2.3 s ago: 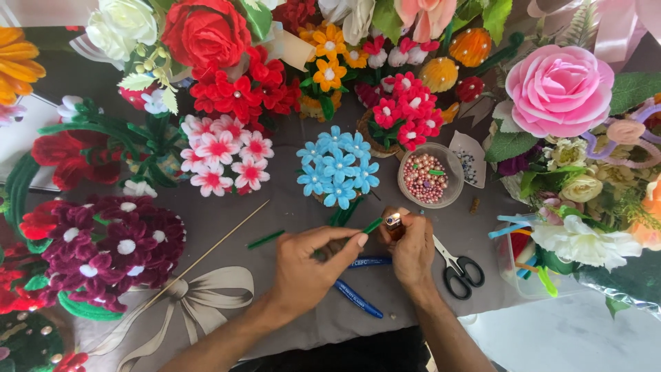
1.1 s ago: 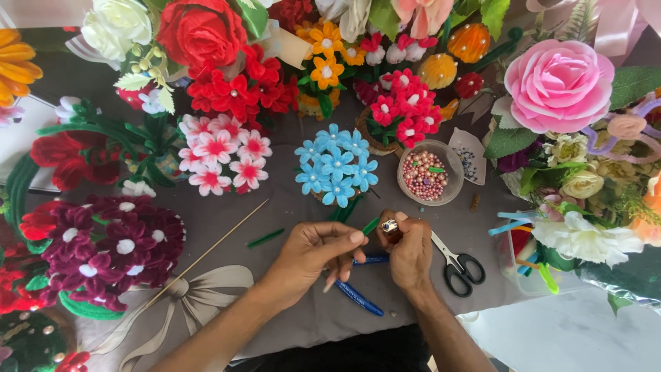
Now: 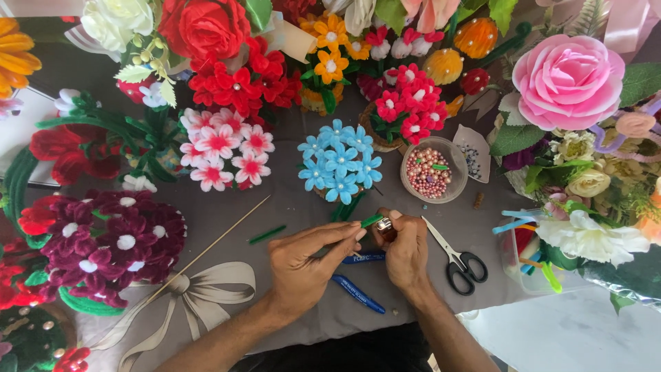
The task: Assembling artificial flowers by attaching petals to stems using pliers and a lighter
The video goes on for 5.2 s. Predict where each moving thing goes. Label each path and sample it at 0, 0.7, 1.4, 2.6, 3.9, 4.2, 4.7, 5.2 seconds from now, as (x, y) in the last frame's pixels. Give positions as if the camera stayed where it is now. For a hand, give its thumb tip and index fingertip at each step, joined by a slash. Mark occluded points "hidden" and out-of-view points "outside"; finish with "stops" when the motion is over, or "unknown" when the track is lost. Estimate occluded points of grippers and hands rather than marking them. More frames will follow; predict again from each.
right hand: (392, 213)/(390, 236) (399, 210)/(392, 237) (399, 212)/(401, 228) (400, 210)/(394, 237) (401, 210)/(394, 236) (395, 215)/(394, 236) (401, 212)/(399, 233) (399, 210)/(390, 239)

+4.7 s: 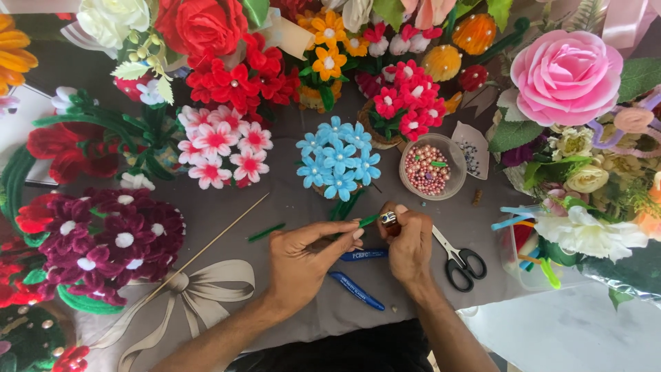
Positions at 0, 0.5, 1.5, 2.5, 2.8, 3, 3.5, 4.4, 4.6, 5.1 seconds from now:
orange lighter: (390, 223) (389, 223) (386, 224) (400, 219) (391, 232) (391, 240) (391, 231) (383, 231) (386, 227) (393, 224)
short green pipe-cleaner stem: (366, 222) (361, 219) (367, 229) (336, 243) (337, 246) (340, 245) (364, 239) (364, 230) (364, 232) (269, 233)
left hand: (359, 237)/(357, 222) (356, 232)/(365, 223) (365, 246)/(371, 237) (328, 252)/(339, 252) (334, 254)/(345, 254) (339, 254)/(347, 244) (356, 251)/(359, 235) (358, 243)/(361, 228) (357, 245)/(361, 227) (271, 242)/(267, 229)
right hand: (399, 209)/(398, 230) (397, 207)/(389, 236) (395, 210)/(387, 237) (416, 202)/(381, 225) (371, 232)/(359, 237) (401, 222)/(380, 257) (403, 215)/(387, 247) (389, 214)/(381, 245) (393, 210)/(382, 242) (362, 226)/(365, 227)

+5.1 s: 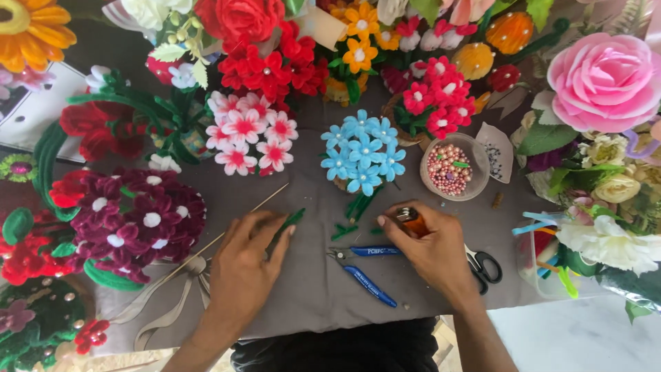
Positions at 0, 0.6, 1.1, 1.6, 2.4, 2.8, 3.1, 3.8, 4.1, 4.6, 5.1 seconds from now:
orange lighter: (412, 221) (381, 209) (422, 230) (426, 231) (412, 227) (405, 229) (409, 223) (401, 226) (412, 219) (404, 221) (398, 223)
short green pipe-cleaner stem: hidden (351, 210) (385, 224) (383, 222) (389, 220) (390, 220) (390, 224) (386, 222) (385, 222) (384, 220) (381, 215)
left hand: (290, 230)/(286, 217) (325, 245)/(322, 224) (375, 243)/(384, 244) (374, 232)/(381, 234) (375, 231)/(382, 233) (378, 231)/(385, 230) (379, 233)/(385, 235) (378, 235)/(379, 233) (378, 233)/(378, 233) (376, 232)/(376, 227) (372, 227)/(372, 222)
right hand: (381, 221)/(384, 222) (354, 202)/(362, 219) (381, 227)/(382, 235) (436, 214)/(412, 248) (421, 213)/(404, 244) (411, 210)/(405, 245) (418, 205)/(406, 240) (411, 211)/(400, 241) (421, 207)/(411, 236) (410, 206)/(401, 237) (408, 207)/(400, 239)

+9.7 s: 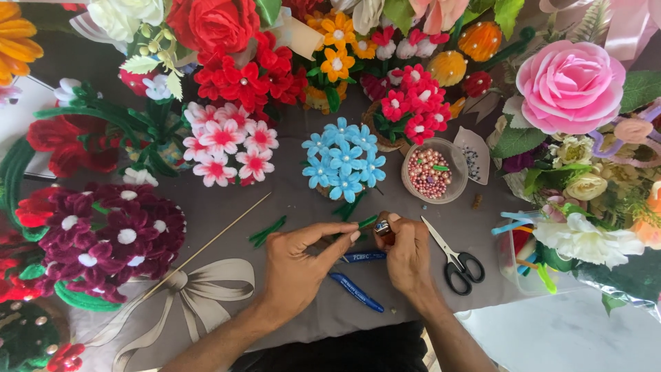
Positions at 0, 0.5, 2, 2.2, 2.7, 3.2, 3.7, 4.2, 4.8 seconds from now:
orange lighter: (383, 231) (390, 222) (398, 221) (381, 216) (370, 214) (396, 228) (414, 239) (415, 233) (405, 238)
short green pipe-cleaner stem: (366, 223) (364, 225) (267, 238) (276, 246) (267, 258) stops
short green pipe-cleaner stem: hidden hidden hidden hidden (348, 212) (370, 217) (374, 243) (375, 227) (372, 225)
left hand: (354, 236)/(357, 224) (356, 238)/(357, 225) (276, 248)/(275, 230) (280, 248)/(273, 233) (322, 264)/(317, 251) (347, 257)/(346, 232) (362, 260)/(369, 248) (367, 240)/(374, 242) (364, 235)/(364, 235)
right hand: (394, 220)/(393, 246) (400, 209)/(393, 231) (367, 221)/(372, 220) (356, 214)/(373, 232) (349, 222)/(365, 237) (372, 233)/(383, 248) (378, 231)/(374, 232) (378, 227)/(374, 228) (412, 217)/(400, 252)

